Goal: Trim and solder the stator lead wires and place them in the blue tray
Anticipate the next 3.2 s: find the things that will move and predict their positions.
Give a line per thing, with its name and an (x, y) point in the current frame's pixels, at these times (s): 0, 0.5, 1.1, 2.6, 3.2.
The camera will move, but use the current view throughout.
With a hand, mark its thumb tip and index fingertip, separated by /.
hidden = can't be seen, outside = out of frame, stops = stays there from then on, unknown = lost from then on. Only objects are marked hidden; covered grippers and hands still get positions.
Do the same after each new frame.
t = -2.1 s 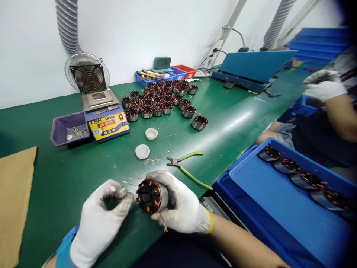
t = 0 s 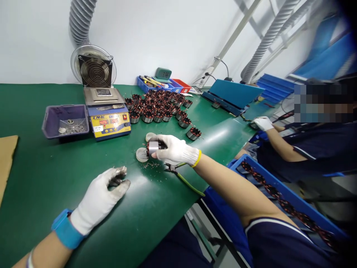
copper-wound stator: (156, 148) (155, 142) (153, 145) (157, 148) (147, 116)
left hand: (128, 180)/(126, 172) (128, 180)/(127, 172) (128, 179)/(122, 166) (123, 171)/(120, 179) (133, 183)/(134, 184)
right hand: (153, 156)/(148, 143) (153, 151)/(148, 134) (152, 154)/(148, 136) (158, 160)/(152, 142) (149, 122)/(142, 115)

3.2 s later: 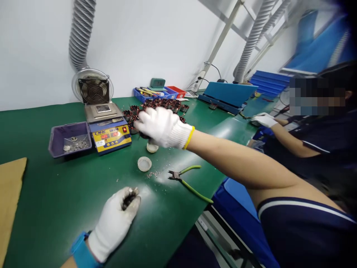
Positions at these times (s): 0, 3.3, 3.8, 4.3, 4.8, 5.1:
copper-wound stator: (194, 137) (194, 137) (192, 139) (133, 208) (151, 211) (158, 197)
right hand: (147, 134)/(140, 127) (273, 190)/(295, 173) (194, 142)/(196, 139) (164, 251)/(149, 193) (154, 235)/(148, 192) (157, 209)/(162, 180)

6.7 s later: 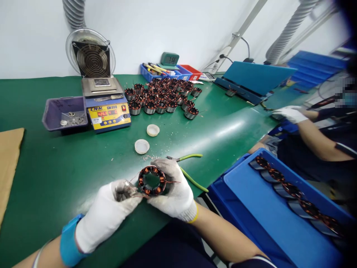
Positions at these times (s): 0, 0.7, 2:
copper-wound stator: (152, 182) (154, 140) (145, 139)
left hand: (143, 198)/(133, 195) (135, 188)/(134, 174) (134, 187)/(135, 179)
right hand: (145, 197)/(156, 165) (155, 150)/(150, 130) (141, 139)/(144, 142)

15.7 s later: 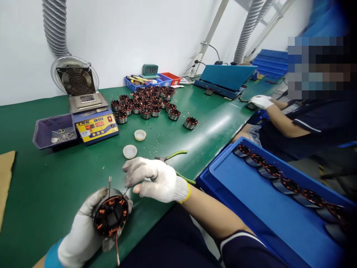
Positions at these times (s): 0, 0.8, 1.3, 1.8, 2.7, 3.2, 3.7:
copper-wound stator: (111, 214) (112, 212) (115, 192) (121, 198) (118, 200) (115, 190) (112, 188)
left hand: (112, 190)/(123, 200) (109, 189)/(117, 200) (104, 183)/(108, 185) (115, 182)/(120, 184) (114, 184)/(121, 185) (109, 178)/(115, 184) (87, 175)/(97, 176)
right hand: (133, 196)/(129, 191) (130, 171)/(129, 173) (118, 187)/(118, 189) (122, 191)/(121, 194) (120, 172)/(125, 177) (127, 189)/(126, 186) (126, 181)/(126, 181)

